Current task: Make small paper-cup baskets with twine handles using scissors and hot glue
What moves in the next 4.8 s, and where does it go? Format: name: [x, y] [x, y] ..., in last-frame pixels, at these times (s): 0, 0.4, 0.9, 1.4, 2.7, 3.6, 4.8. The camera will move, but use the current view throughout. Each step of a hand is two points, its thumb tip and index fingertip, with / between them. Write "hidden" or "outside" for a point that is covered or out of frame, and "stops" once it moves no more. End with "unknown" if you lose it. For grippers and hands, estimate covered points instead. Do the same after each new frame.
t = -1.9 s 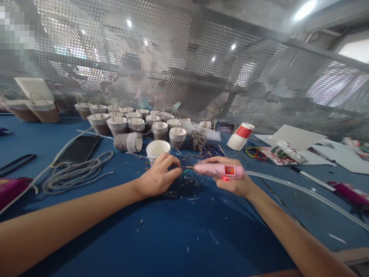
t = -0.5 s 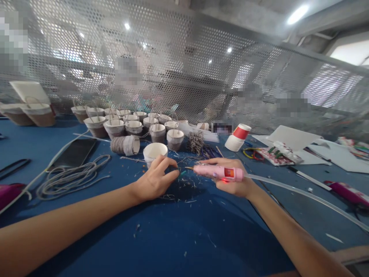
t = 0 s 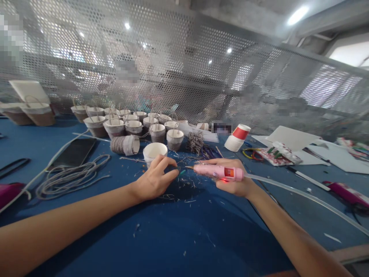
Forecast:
pink hot glue gun: [220, 172] [220, 172] [221, 171] [220, 171] [251, 162] [252, 171] [252, 171]
thin strand of twine: [179, 169] [179, 170] [179, 169] [178, 167] [176, 165] [179, 171] [184, 175]
left hand: [171, 173]/[177, 175] [171, 173]/[178, 175] [171, 172]/[178, 174] [172, 171]/[178, 173] [170, 169]/[176, 170] [170, 174]/[178, 174] [175, 179]/[182, 179]
right hand: [218, 181]/[199, 171] [218, 180]/[199, 171] [218, 180]/[200, 171] [219, 179]/[200, 170] [247, 164]/[262, 153] [209, 172]/[203, 175] [205, 173]/[201, 177]

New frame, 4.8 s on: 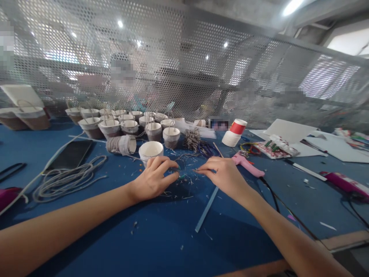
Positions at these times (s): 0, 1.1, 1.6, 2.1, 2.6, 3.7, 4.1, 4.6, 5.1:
thin strand of twine: [179, 172] [179, 177] [180, 169] [180, 168] [178, 171] [179, 173] [178, 173] [179, 174] [172, 165]
left hand: [170, 176]/[178, 176] [174, 179]/[176, 180] [179, 169]/[176, 174] [177, 170]/[177, 175] [179, 171]/[174, 179] [179, 174]/[175, 180] [179, 175]/[173, 182] [182, 180]/[176, 185] [180, 163]/[174, 171]
right hand: [200, 169]/[196, 173] [201, 170]/[195, 173] [199, 167]/[198, 175] [201, 167]/[198, 176] [198, 169]/[197, 177] [195, 171]/[197, 180] [194, 172]/[190, 177] [195, 170]/[198, 176] [190, 157]/[190, 162]

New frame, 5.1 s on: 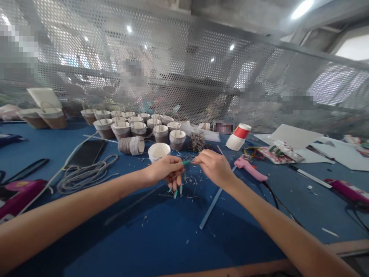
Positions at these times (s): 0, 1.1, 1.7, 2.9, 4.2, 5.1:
thin strand of twine: [180, 166] [165, 183] [165, 189] [168, 190] [168, 191] [167, 185]
left hand: [187, 165]/[182, 172] [183, 163]/[180, 170] [187, 170]/[184, 178] [186, 173]/[184, 180] [186, 173]/[184, 182] [183, 168]/[183, 178]
right hand: [197, 159]/[196, 164] [195, 162]/[193, 164] [196, 160]/[198, 169] [194, 165]/[199, 173] [196, 166]/[196, 171] [197, 165]/[194, 167]

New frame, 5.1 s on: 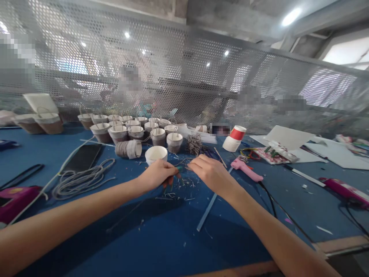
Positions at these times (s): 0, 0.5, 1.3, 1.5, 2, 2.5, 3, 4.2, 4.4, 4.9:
thin strand of twine: [163, 187] [163, 189] [163, 191] [163, 192] [162, 192] [164, 189] [175, 176] stops
left hand: [179, 170]/[179, 180] [183, 173]/[185, 184] [184, 172]/[186, 182] [184, 174]/[187, 183] [184, 175]/[180, 180] [180, 167]/[181, 173] [180, 172]/[176, 178] [182, 174]/[175, 178] [181, 174]/[174, 178] [180, 176]/[174, 180]
right hand: [193, 166]/[190, 169] [193, 166]/[196, 173] [193, 165]/[198, 173] [193, 167]/[196, 173] [195, 168]/[193, 170] [193, 162]/[188, 154] [193, 164]/[191, 163] [193, 168]/[191, 169] [190, 169]/[189, 170] [189, 170]/[187, 174]

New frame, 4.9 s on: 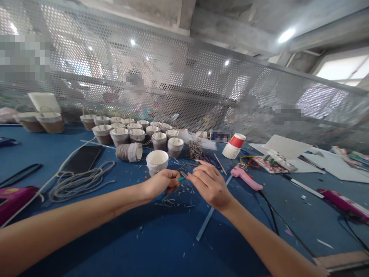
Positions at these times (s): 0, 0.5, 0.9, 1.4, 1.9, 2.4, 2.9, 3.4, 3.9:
thin strand of twine: [177, 182] [177, 177] [179, 183] [176, 181] [176, 179] [175, 178] [173, 177] [171, 177] [169, 176]
blue-handled scissors: [209, 159] [209, 159] [209, 159] [209, 159] [209, 159] [209, 159] [207, 159] [222, 140] [218, 140]
left hand: [182, 183]/[176, 186] [186, 173]/[183, 182] [187, 182]/[180, 189] [181, 180]/[178, 189] [181, 178]/[178, 186] [181, 177]/[178, 186] [179, 177]/[177, 185] [177, 175]/[175, 184] [177, 174]/[175, 184]
right hand: [191, 177]/[189, 180] [197, 171]/[194, 171] [198, 169]/[197, 171] [201, 168]/[200, 168] [215, 154]/[217, 168] [209, 161]/[212, 160] [202, 159]/[207, 157] [215, 142]/[221, 145] [226, 145]/[227, 139]

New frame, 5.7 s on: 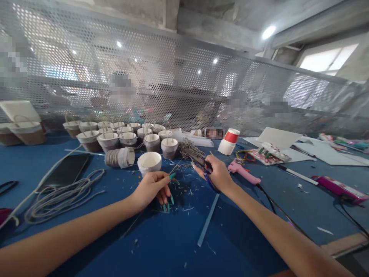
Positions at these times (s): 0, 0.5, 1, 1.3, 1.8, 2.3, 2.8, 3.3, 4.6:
blue-handled scissors: [202, 164] [194, 167] [194, 166] [193, 167] [193, 168] [193, 169] [194, 167] [195, 167] [191, 168]
right hand: [197, 167]/[207, 169] [195, 171]/[203, 167] [193, 170]/[203, 165] [193, 170]/[203, 164] [192, 171]/[203, 166] [193, 172]/[204, 168] [195, 170]/[206, 167] [192, 170]/[204, 164] [187, 172]/[202, 167]

